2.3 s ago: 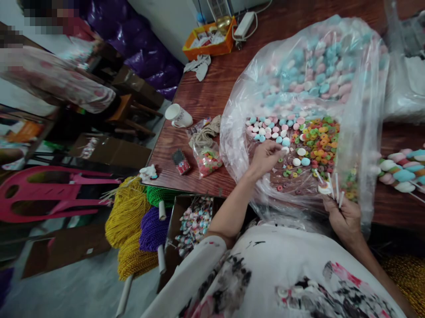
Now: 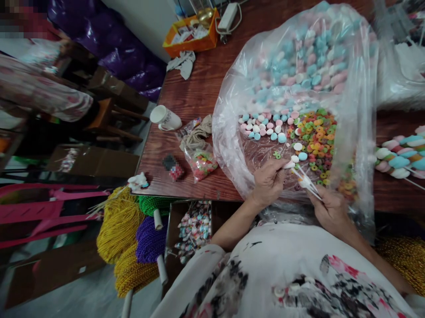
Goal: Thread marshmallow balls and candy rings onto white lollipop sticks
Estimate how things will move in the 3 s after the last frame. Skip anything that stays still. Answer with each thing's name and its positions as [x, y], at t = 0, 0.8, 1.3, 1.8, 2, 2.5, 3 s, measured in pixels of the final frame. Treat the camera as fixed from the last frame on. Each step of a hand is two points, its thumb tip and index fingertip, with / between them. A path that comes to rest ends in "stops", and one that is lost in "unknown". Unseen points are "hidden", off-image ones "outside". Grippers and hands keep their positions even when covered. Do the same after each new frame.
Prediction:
bunch of white lollipop sticks: [307, 183] [307, 182] [328, 179] [349, 181] [343, 183] [343, 181] [317, 188]
pale pink marshmallow ball: [290, 164] [289, 167] [313, 170] [340, 166] [331, 168] [331, 168] [304, 179]
left hand: [286, 170]/[291, 161] [292, 175]/[295, 160] [307, 181]/[315, 165] [313, 169]/[315, 166] [311, 167]/[313, 167] [305, 174]/[312, 176] [293, 174]/[294, 170]
right hand: [310, 195]/[303, 194] [306, 191]/[299, 189] [321, 189]/[314, 189] [338, 191]/[334, 187] [336, 192]/[332, 190] [335, 192]/[331, 190] [324, 197]/[316, 195]

